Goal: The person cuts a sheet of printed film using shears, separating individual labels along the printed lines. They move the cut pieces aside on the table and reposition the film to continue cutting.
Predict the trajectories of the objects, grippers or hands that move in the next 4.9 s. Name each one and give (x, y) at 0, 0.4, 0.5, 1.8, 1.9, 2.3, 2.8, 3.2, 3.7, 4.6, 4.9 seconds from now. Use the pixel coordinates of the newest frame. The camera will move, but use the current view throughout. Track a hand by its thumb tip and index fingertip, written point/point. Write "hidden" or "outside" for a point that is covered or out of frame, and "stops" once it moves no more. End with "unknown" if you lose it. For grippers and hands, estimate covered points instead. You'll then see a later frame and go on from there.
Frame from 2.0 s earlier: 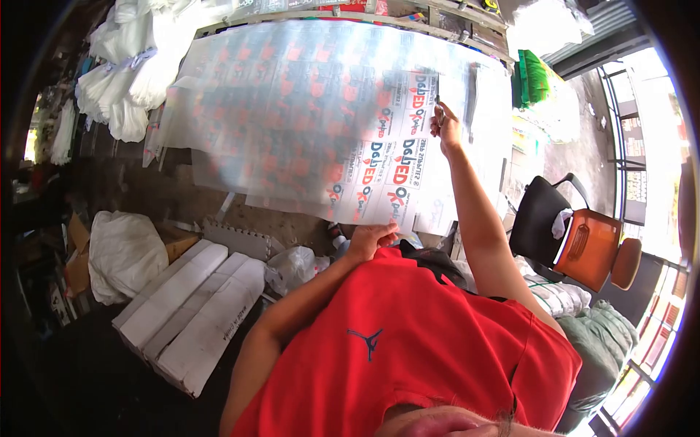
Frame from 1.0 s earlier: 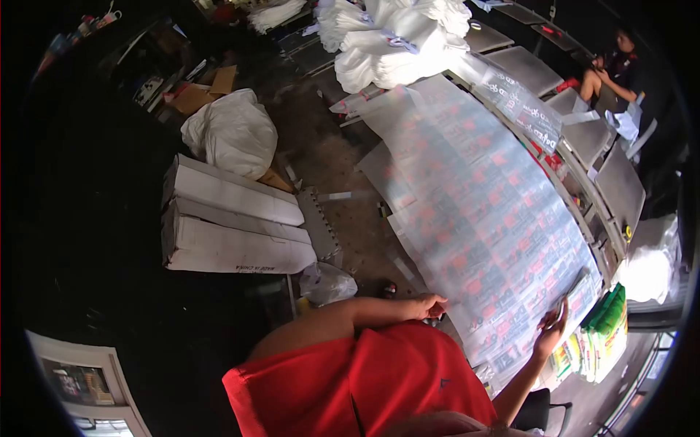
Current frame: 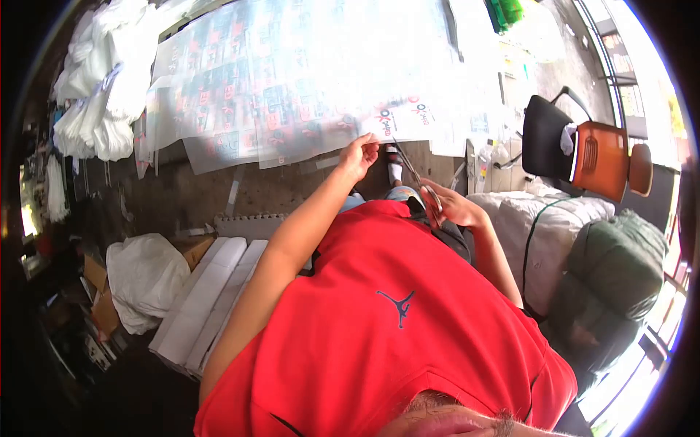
metal shears: (417, 179) (405, 169) (401, 167) (400, 163) (401, 163) (400, 161) (396, 148) (397, 142) (397, 134) (395, 120) (394, 112)
left hand: (369, 131)/(372, 134) (355, 128)/(358, 131) (367, 127)/(369, 131) (382, 133)/(385, 133) (382, 133)/(385, 134) (384, 135)/(386, 138) stops
right hand: (425, 189)/(417, 181) (410, 176)/(402, 168) (407, 173)/(402, 164) (401, 176)/(397, 163) (401, 178)/(398, 164) (398, 173)/(400, 161) (393, 160)/(397, 145) (399, 150)/(398, 133) (399, 146)/(399, 124) (389, 122)/(396, 110) (391, 118)/(395, 103)

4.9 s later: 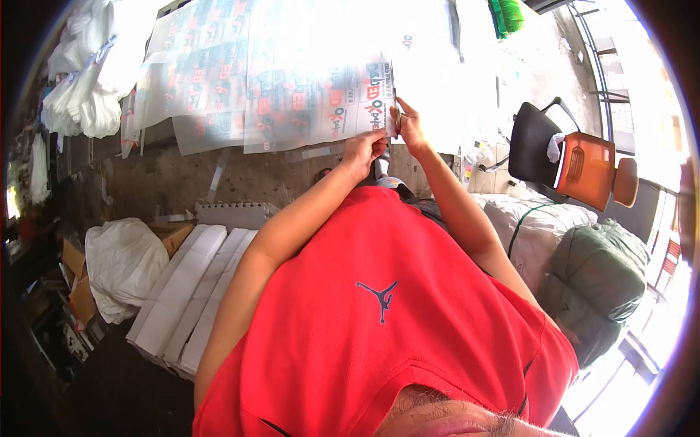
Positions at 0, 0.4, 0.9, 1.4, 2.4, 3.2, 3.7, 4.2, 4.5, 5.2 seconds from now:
metal shears: (395, 105) (396, 94) (395, 71) (395, 53) (395, 40) (395, 28) (395, 15) (441, 83) (428, 162) (391, 148)
printed translucent film sheet: (325, 90) (323, 93) (328, 79) (329, 75) (326, 73) (327, 75) (326, 75) (336, 72) (337, 73) (336, 87)
left hand: (382, 128)/(383, 132) (383, 129)/(384, 132) (384, 128)/(387, 131) (385, 127)/(387, 132) (385, 132)/(387, 139) (386, 136)/(389, 144) (385, 139)/(388, 142) (354, 116)/(355, 116) (363, 99)/(363, 102) (367, 117)/(372, 118)
right hand: (392, 110)/(396, 96) (392, 92)/(393, 87) (393, 71)/(394, 66) (393, 49)/(389, 50) (390, 38)/(391, 37) (393, 27)/(389, 24) (397, 22)/(390, 13) (461, 88)/(444, 82) (447, 167)/(427, 158) (393, 157)/(392, 142)

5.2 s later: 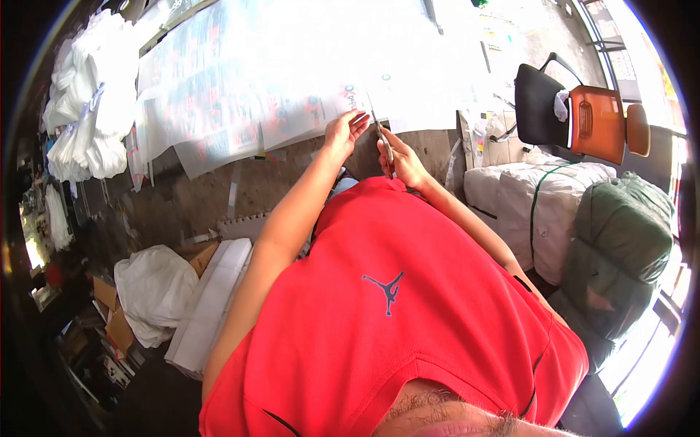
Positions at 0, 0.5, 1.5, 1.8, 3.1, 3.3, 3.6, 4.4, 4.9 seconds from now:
metal shears: (381, 133) (381, 131) (379, 120) (380, 115) (375, 104) (375, 100) (374, 97) (372, 77) (368, 64)
left hand: (353, 109)/(359, 109) (353, 109)/(357, 109) (357, 110)/(361, 112) (361, 113)/(364, 115) (360, 116)/(365, 119) (361, 117)/(365, 120) (360, 118)/(365, 120) (362, 122)/(366, 123) (361, 125)/(366, 126)
right hand: (382, 142)/(381, 128) (385, 147)/(383, 128) (377, 129)/(379, 114) (387, 127)/(380, 107) (371, 107)/(373, 95) (370, 103)/(373, 92) (368, 97)/(370, 88) (365, 76)/(367, 69) (363, 65)/(362, 60)

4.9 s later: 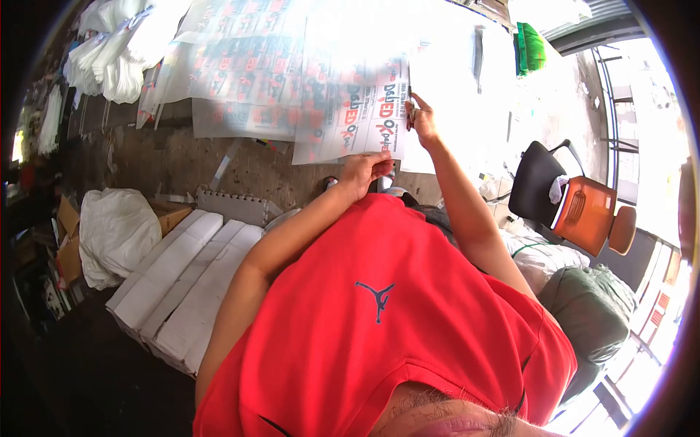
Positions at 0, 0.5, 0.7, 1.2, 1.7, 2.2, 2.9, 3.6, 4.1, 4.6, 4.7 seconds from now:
metal shears: (410, 98) (412, 89) (413, 85) (416, 82) (416, 75) (418, 70) (421, 58) (445, 57) (413, 193) (385, 178) (385, 177)
left hand: (385, 151)/(389, 154) (384, 158)/(387, 161) (385, 160)/(388, 164) (387, 163)/(390, 167) (386, 166)/(390, 172) (387, 169)/(390, 173) (389, 171)/(391, 175) (399, 158)/(401, 163) (373, 136)/(374, 139) (376, 140)/(381, 142) (378, 141)/(381, 142)
right hand: (407, 98)/(406, 92) (414, 95)/(411, 83) (415, 95)/(411, 80) (416, 88)/(412, 76) (416, 83)/(413, 70) (420, 82)/(416, 65) (424, 68)/(419, 55) (452, 67)/(448, 56) (423, 203)/(411, 192) (384, 184)/(387, 169) (383, 185)/(388, 170)

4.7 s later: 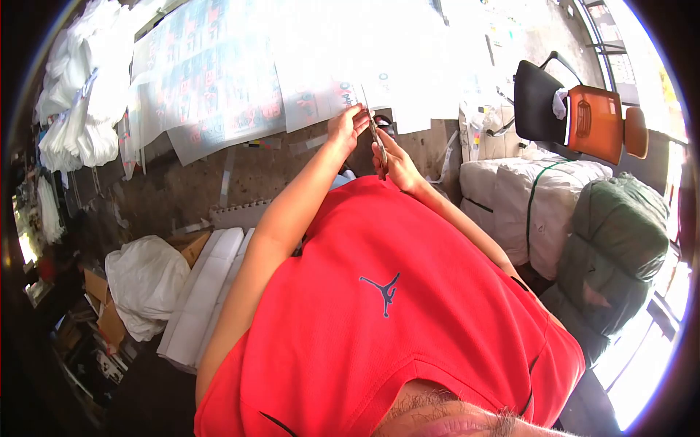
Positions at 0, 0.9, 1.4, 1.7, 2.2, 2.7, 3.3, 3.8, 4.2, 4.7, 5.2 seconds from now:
metal shears: (376, 137) (376, 130) (374, 124) (374, 119) (372, 111) (372, 103) (371, 96) (370, 89) (369, 84) (368, 74) (365, 55)
right hand: (376, 145)/(377, 129) (377, 147)/(379, 130) (374, 138)/(375, 119) (373, 130)/(373, 113) (369, 113)/(373, 100) (373, 112)/(372, 93) (366, 98)/(369, 89) (365, 92)/(370, 84) (363, 84)/(366, 76) (361, 74)/(364, 67) (364, 56)/(362, 51)

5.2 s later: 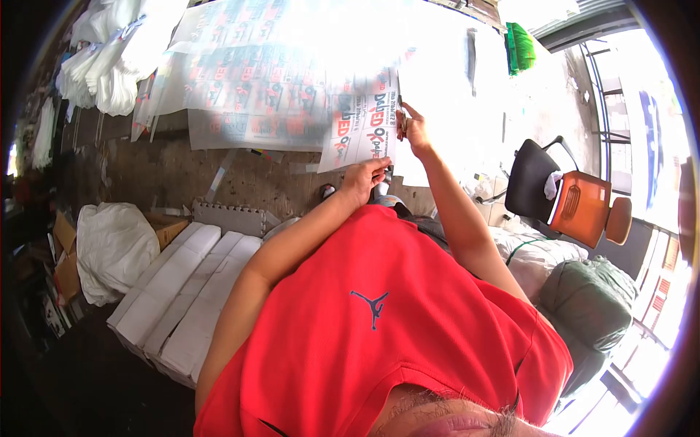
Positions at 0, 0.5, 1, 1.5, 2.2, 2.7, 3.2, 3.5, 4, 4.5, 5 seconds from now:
metal shears: (400, 107) (400, 92) (400, 86) (400, 80) (406, 72) (406, 65) (406, 57) (406, 52) (437, 56) (431, 192) (396, 172)
printed translucent film sheet: (365, 105) (363, 102) (362, 103) (364, 104) (371, 103) (370, 102) (370, 101) (371, 97) (371, 92) (385, 98) (379, 107)
left hand: (384, 157)/(387, 159) (384, 161)/(385, 163) (385, 163)/(386, 167) (388, 160)/(389, 167) (390, 165)/(389, 169) (390, 168)/(389, 173) (389, 172)/(390, 175) (387, 167)/(386, 170) (386, 154)/(386, 160) (382, 136)/(385, 139) (381, 140)/(383, 140)
right hand: (400, 108)/(398, 102) (394, 91)/(393, 86) (397, 87)/(396, 83) (396, 80)/(396, 76) (406, 71)/(401, 69) (404, 67)/(400, 63) (406, 61)/(400, 56) (407, 58)/(400, 51) (449, 68)/(440, 55) (445, 199)/(433, 186) (396, 180)/(396, 167)

